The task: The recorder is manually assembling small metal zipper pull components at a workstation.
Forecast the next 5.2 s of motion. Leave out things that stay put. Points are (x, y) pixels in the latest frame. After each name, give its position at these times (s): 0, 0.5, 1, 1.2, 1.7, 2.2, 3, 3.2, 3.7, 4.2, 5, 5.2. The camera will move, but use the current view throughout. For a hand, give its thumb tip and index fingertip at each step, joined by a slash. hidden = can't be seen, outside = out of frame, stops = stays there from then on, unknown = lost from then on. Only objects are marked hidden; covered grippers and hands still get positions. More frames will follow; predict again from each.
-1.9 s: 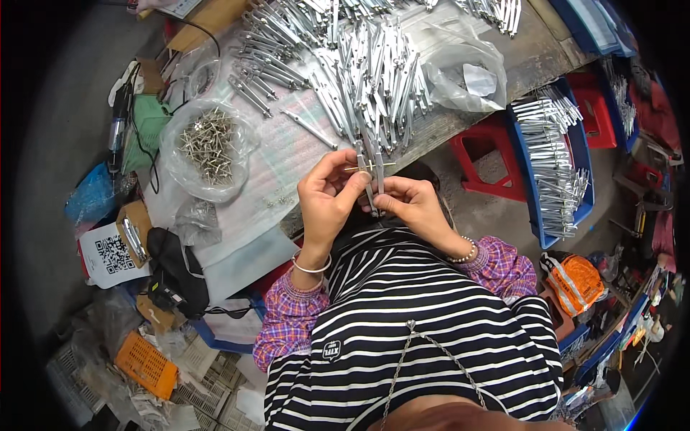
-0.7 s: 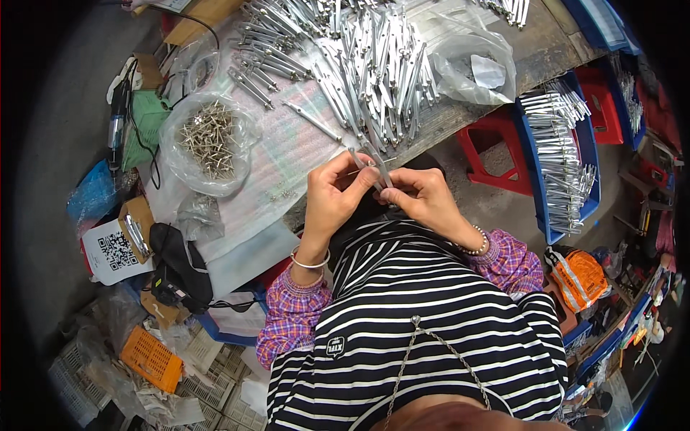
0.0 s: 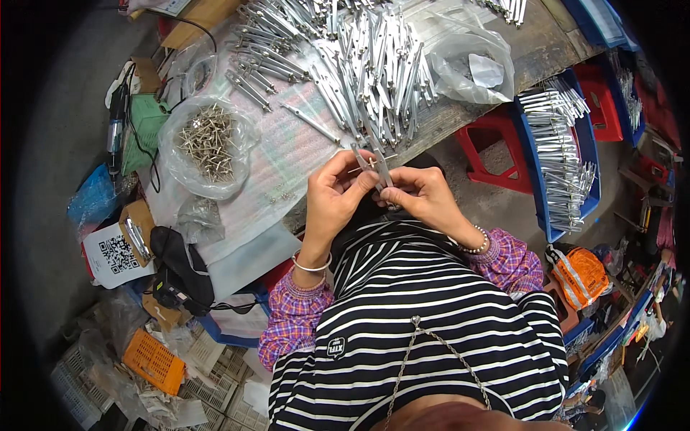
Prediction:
two-legged silver metal assembly with threaded cross rod: (377, 171) (389, 182) (390, 207) (390, 196) (399, 200) (393, 190) (380, 176) (382, 167) (379, 201) (388, 192) (399, 173) (403, 168)
left hand: (374, 173)/(371, 162) (382, 189)/(376, 159) (360, 166)/(363, 136) (386, 191)/(359, 124) (373, 183)/(384, 151) (393, 199)/(381, 151) (371, 178)/(366, 158) (394, 152)/(399, 109) (640, 279)/(635, 270) (638, 349)/(636, 340) (515, 302)/(537, 291) (377, 186)/(387, 179)
right hand: (385, 195)/(378, 186) (393, 182)/(386, 165) (394, 209)/(387, 197) (394, 199)/(393, 182) (402, 206)/(396, 190) (398, 193)/(398, 175) (385, 197)/(379, 193) (391, 200)/(390, 199) (390, 219)/(387, 210) (395, 212)/(394, 208) (406, 197)/(398, 196) (407, 189)/(402, 188)

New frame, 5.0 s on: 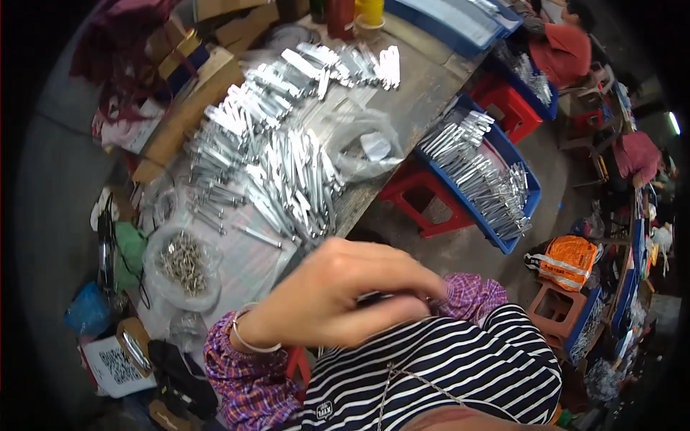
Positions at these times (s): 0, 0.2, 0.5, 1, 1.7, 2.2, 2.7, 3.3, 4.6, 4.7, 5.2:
two-legged silver metal assembly with threaded cross rod: (335, 255) (336, 250) (323, 262) (323, 268) stops
left hand: (415, 311)/(432, 295) (309, 270)/(314, 262) (310, 270)/(309, 261) (321, 275)/(319, 270) (314, 264)/(320, 269) (318, 268)/(316, 261) (319, 268)/(314, 257) (321, 267)/(315, 257) (316, 262)/(316, 263) stops
right hand: (343, 272)/(338, 274) (344, 266)/(341, 266) (333, 275)/(326, 274) (332, 283)/(323, 279) stops

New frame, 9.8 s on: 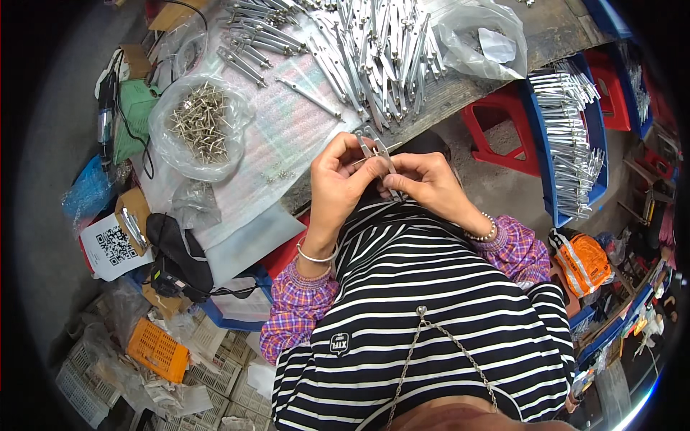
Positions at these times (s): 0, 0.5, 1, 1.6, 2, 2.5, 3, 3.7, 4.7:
two-legged silver metal assembly with threaded cross rod: (383, 164) (383, 165) (381, 167) (380, 163) (382, 163) (385, 163) (382, 158) (396, 153) (374, 176)
left hand: (381, 157)/(373, 146) (376, 157)/(369, 150) (382, 163)/(373, 156) (377, 156)/(370, 153) (382, 158)/(372, 152) (384, 161)/(376, 154) (370, 159)/(367, 137) (375, 191)/(375, 175) (328, 249)/(333, 244)
right hand: (387, 179)/(383, 179) (387, 181)/(383, 182) (387, 181)/(382, 181) (386, 181)/(378, 175) (387, 180)/(381, 175) (391, 181)/(381, 173) (388, 172)/(377, 166) (398, 169)/(389, 163) (381, 193)/(377, 189)

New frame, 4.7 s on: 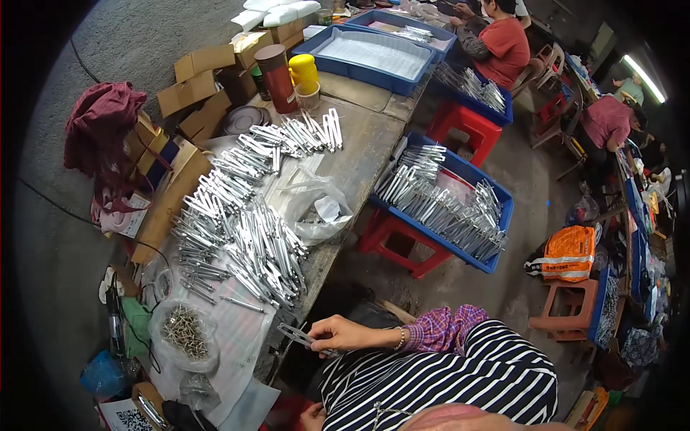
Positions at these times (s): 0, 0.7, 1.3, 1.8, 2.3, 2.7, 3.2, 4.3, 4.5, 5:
two-legged silver metal assembly with threaded cross rod: (303, 338) (298, 339) (299, 334) (301, 325) (301, 322) (302, 324) (305, 317) (308, 320) (305, 322) (303, 331)
left hand: (323, 409)/(327, 404) (325, 399)/(317, 393) (307, 358)/(308, 352) (312, 344)/(311, 337) (312, 339)/(309, 332) (312, 340)/(308, 334) (316, 335)/(312, 327) (320, 337)/(315, 329) (305, 333)/(299, 324) (297, 332)/(294, 325)
right hand: (312, 347)/(311, 346) (308, 349)/(304, 347) (309, 343)/(305, 337) (308, 338)/(304, 331) (306, 335)/(303, 327) (305, 334)/(301, 328) (309, 315)/(303, 306) (307, 313)/(303, 306) (307, 318)/(302, 312) (307, 329)/(300, 321)

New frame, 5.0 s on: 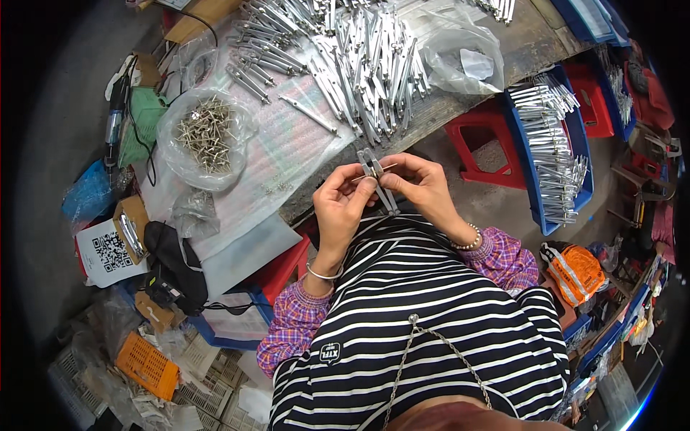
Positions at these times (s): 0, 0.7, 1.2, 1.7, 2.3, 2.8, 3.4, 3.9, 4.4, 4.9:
two-legged silver metal assembly with threaded cross rod: (376, 181) (373, 178) (372, 179) (363, 183) stops
left hand: (370, 179)/(368, 168) (367, 177)/(362, 166) (365, 176)/(361, 166) (353, 169)/(355, 182) (360, 170)/(360, 173) (364, 168)/(364, 177) (361, 174)/(362, 175) (359, 173)/(361, 173) (360, 172)/(361, 170) (361, 180)/(358, 166)
right hand: (385, 180)/(379, 167) (383, 195)/(375, 188) (381, 197)/(373, 190) (376, 201)/(368, 193) (375, 198)/(367, 187) (380, 200)/(372, 190) (376, 202)/(369, 191) (375, 201)/(366, 192) (374, 200)/(366, 189) (378, 201)/(371, 195)

